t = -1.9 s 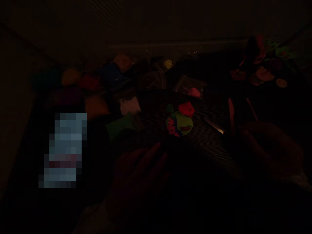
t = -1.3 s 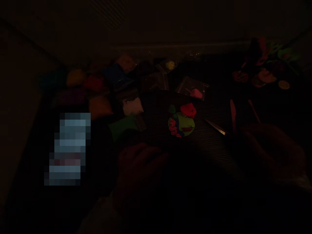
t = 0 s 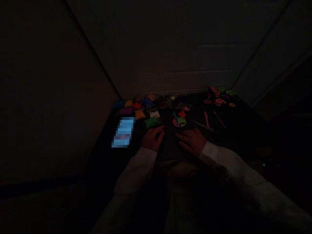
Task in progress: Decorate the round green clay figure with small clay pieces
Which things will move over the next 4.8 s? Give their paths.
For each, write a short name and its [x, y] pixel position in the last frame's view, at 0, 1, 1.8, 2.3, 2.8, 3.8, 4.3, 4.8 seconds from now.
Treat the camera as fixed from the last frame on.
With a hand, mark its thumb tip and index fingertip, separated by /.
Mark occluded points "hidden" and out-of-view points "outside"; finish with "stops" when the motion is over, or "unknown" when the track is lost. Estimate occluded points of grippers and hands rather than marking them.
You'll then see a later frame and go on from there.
right hand: [181, 143]/[176, 135] [178, 151]/[173, 141] [178, 152]/[173, 141] [178, 154]/[173, 140] [178, 154]/[173, 140] stops

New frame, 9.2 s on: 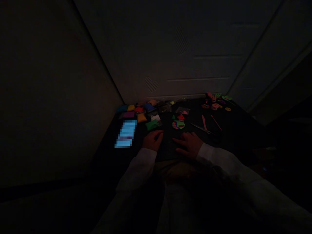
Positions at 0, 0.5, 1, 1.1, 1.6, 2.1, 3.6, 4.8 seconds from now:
right hand: [178, 150]/[174, 139] [177, 150]/[174, 137] [180, 146]/[176, 137] [180, 146]/[177, 138] [180, 147]/[177, 140] [178, 149]/[174, 137] [178, 150]/[174, 138] [181, 141]/[178, 134]

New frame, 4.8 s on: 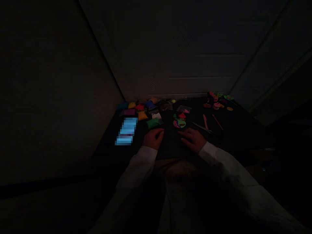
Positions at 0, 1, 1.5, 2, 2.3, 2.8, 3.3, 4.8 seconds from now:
left hand: [163, 133]/[164, 130] [163, 133]/[164, 130] [163, 133]/[164, 130] [163, 133]/[164, 130] [164, 133]/[164, 130] [163, 133]/[164, 130] [163, 133]/[164, 130] [176, 133]/[175, 132]
right hand: [182, 140]/[178, 132] [184, 140]/[180, 135] [183, 141]/[179, 136] [184, 140]/[180, 135] [183, 140]/[180, 135] [183, 140]/[180, 135] [181, 138]/[180, 137] [180, 133]/[178, 133]

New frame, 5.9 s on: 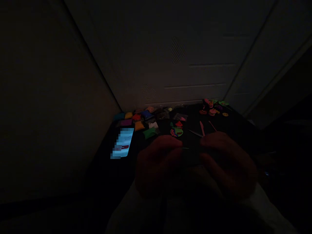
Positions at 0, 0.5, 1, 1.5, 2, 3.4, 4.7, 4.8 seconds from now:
small dark green clay strip: [185, 148] [191, 158] [188, 162] [187, 159] [185, 159] [186, 158] [186, 163] [186, 163]
left hand: [178, 151]/[180, 146] [185, 169]/[190, 161] [179, 165]/[187, 162] [181, 165]/[185, 160] [180, 166]/[183, 161] [180, 167]/[185, 160] [181, 168]/[185, 167] [179, 167]/[183, 167]
right hand: [203, 155]/[203, 144] [194, 164]/[193, 158] [193, 165]/[191, 160] [192, 164]/[189, 157] [190, 162]/[189, 158] [191, 164]/[188, 160] [194, 170]/[190, 163] [194, 169]/[191, 164]

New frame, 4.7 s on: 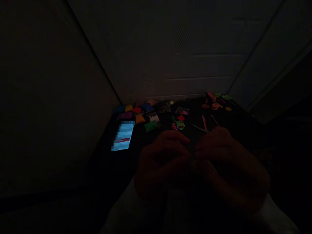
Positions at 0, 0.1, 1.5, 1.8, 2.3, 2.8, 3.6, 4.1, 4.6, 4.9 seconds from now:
small dark green clay strip: [193, 157] [193, 156] [191, 146] [195, 150] [192, 150] stops
left hand: [187, 161]/[191, 161] [185, 160]/[189, 161] [186, 148]/[187, 142] [189, 157]/[190, 148] [189, 155]/[190, 150] [187, 154]/[187, 151] [188, 154]/[189, 151] [187, 154]/[188, 153] [186, 153]/[187, 152] [185, 152]/[188, 150]
right hand: [200, 164]/[197, 157] [200, 163]/[198, 158] [197, 152]/[195, 144] [198, 153]/[196, 150] [197, 156]/[194, 149] stops

